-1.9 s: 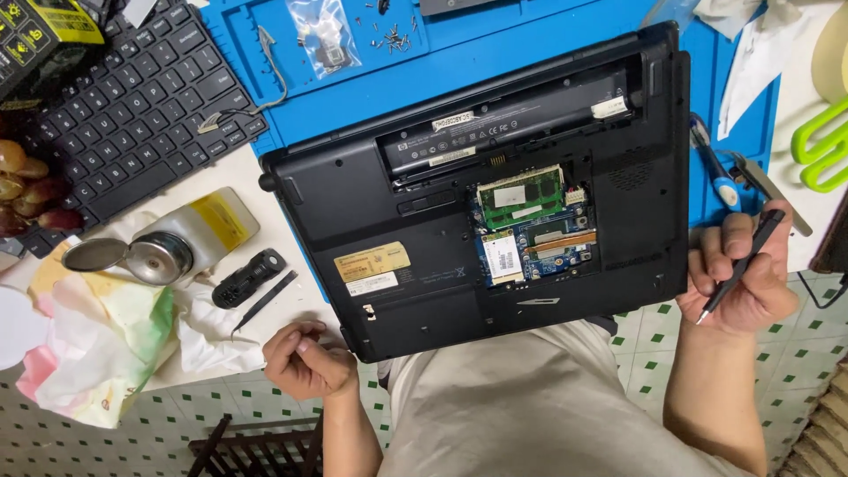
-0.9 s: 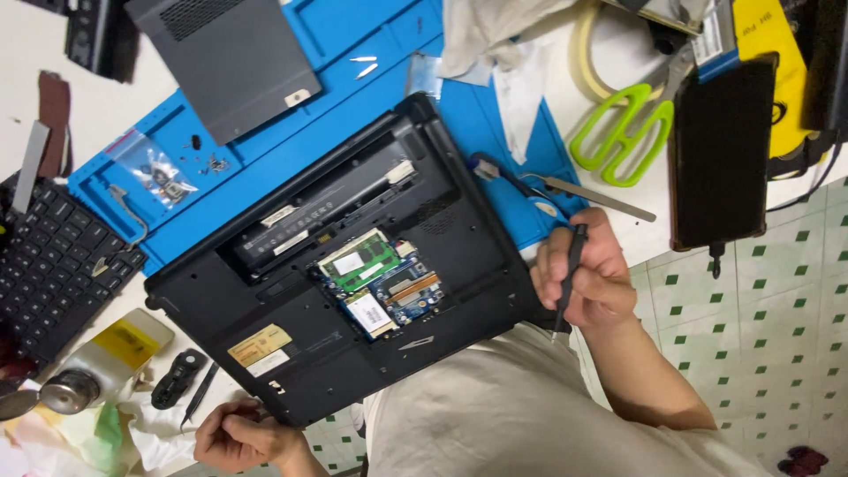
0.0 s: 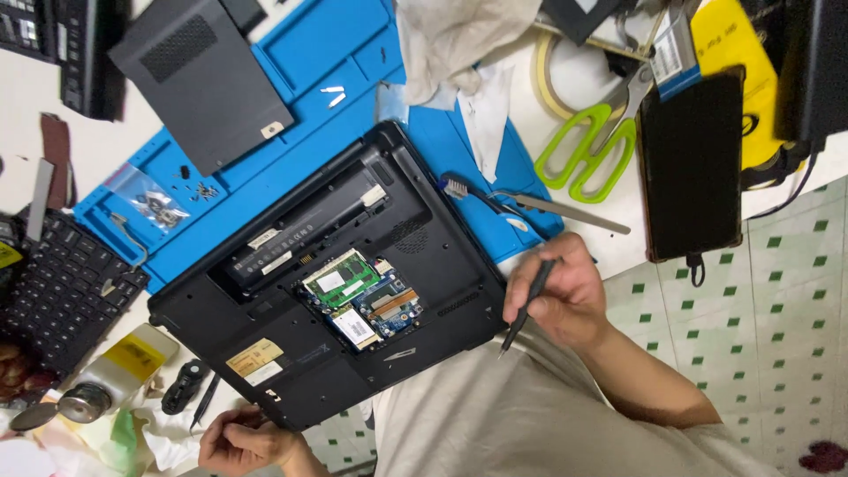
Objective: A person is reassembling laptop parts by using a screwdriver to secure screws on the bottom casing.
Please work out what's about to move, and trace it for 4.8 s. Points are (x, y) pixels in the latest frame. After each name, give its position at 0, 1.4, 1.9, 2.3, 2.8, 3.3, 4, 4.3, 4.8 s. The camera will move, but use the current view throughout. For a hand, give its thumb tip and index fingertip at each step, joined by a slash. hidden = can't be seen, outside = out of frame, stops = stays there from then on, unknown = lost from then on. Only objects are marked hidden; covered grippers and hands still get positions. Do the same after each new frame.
black precision screwdriver: (529, 302) outside outside outside (542, 254) (566, 281) (555, 289) (549, 300) (531, 332)
tiny black screw: hidden hidden hidden (269, 9) (445, 266) (491, 298) (488, 300) hidden hidden
right hand: (536, 306)/(545, 259) outside outside outside (549, 244)/(606, 259) (571, 274)/(620, 271) (553, 284)/(606, 285) (542, 297)/(594, 300) (511, 327)/(552, 349)

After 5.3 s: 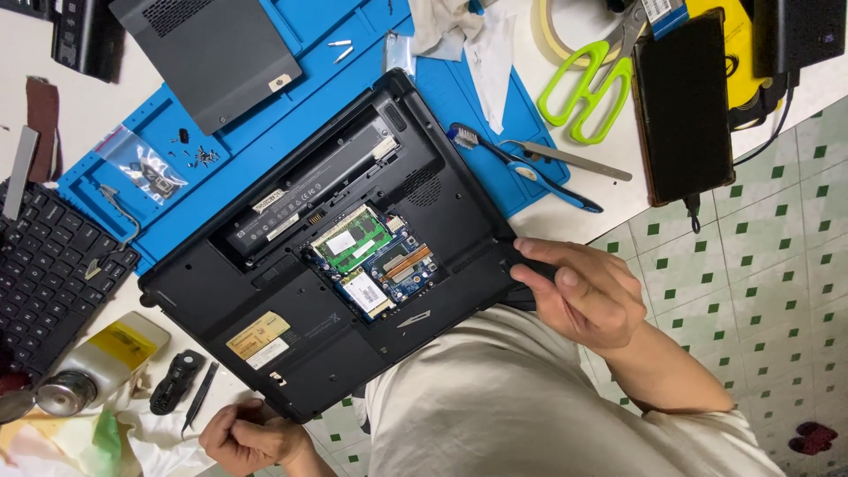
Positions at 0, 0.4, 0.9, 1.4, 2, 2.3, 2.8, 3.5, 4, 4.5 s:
black precision screwdriver: (539, 268) (535, 268) (531, 250) (527, 249) (525, 261) (518, 259) (513, 264) (508, 258) (502, 269) (504, 254)
right hand: (515, 274)/(560, 276) (515, 273)/(555, 281) (522, 262)/(562, 251) (523, 254)/(553, 250) (503, 253)/(539, 274) (500, 257)/(525, 271) (516, 274)/(518, 281) (507, 261)/(518, 273) (499, 271)/(502, 283) (481, 253)/(519, 273)

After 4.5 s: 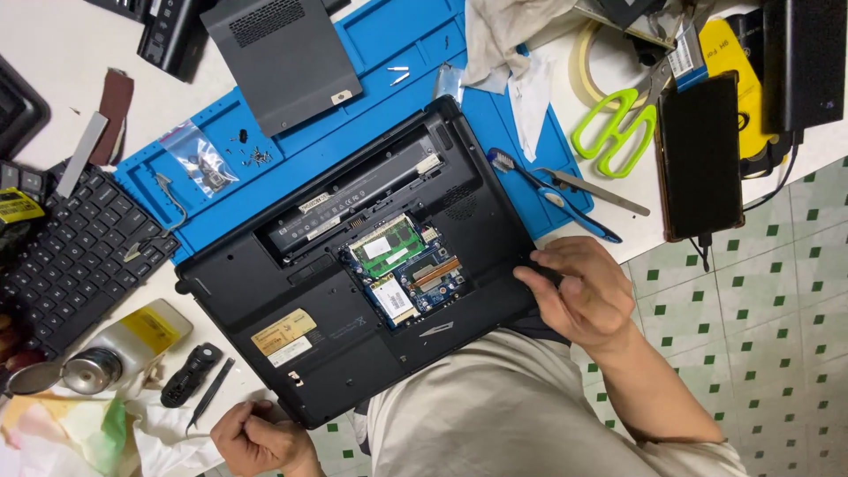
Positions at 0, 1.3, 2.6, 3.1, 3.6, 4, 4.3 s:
black precision screwdriver: (546, 273) (552, 274) outside outside outside (578, 159) (571, 183)
tiny black screw: hidden hidden hidden hidden (415, 15) (497, 181) (495, 205)
right hand: (521, 271)/(564, 289) (532, 267)/(573, 286) outside outside outside (578, 163)/(641, 139) (571, 187)/(627, 163)

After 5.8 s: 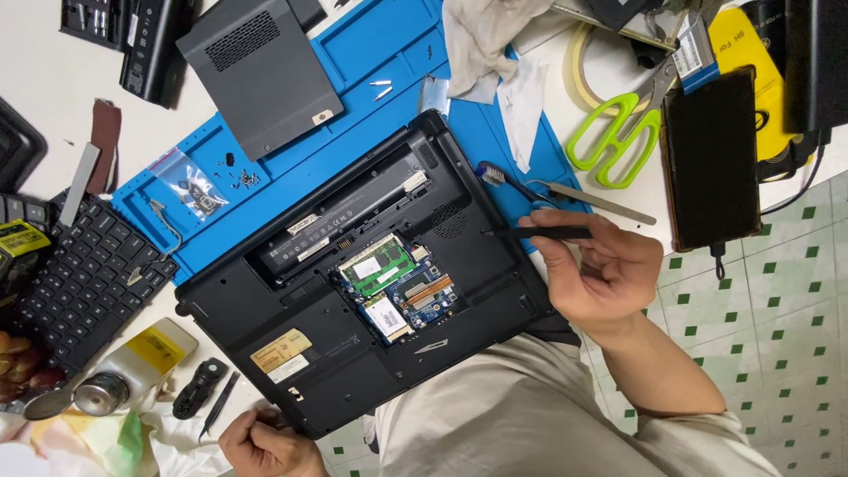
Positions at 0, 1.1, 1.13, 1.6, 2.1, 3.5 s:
black precision screwdriver: (546, 232) (502, 249) (500, 249) (491, 255) (489, 247) (487, 247)
right hand: (536, 235)/(563, 251) (492, 249)/(511, 252) (496, 253)/(506, 255) (505, 256)/(495, 262) (473, 257)/(501, 252) (489, 255)/(499, 256)

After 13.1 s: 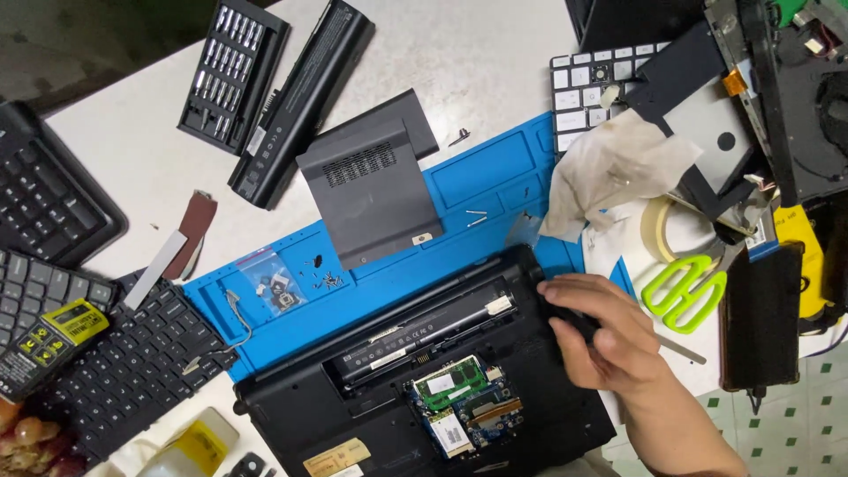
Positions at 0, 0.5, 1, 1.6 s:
black precision screwdriver: (578, 321) (597, 341) (544, 212) (560, 216)
right hand: (555, 321)/(593, 342) (580, 324)/(616, 327) (570, 241)/(546, 197) (581, 250)/(553, 192)

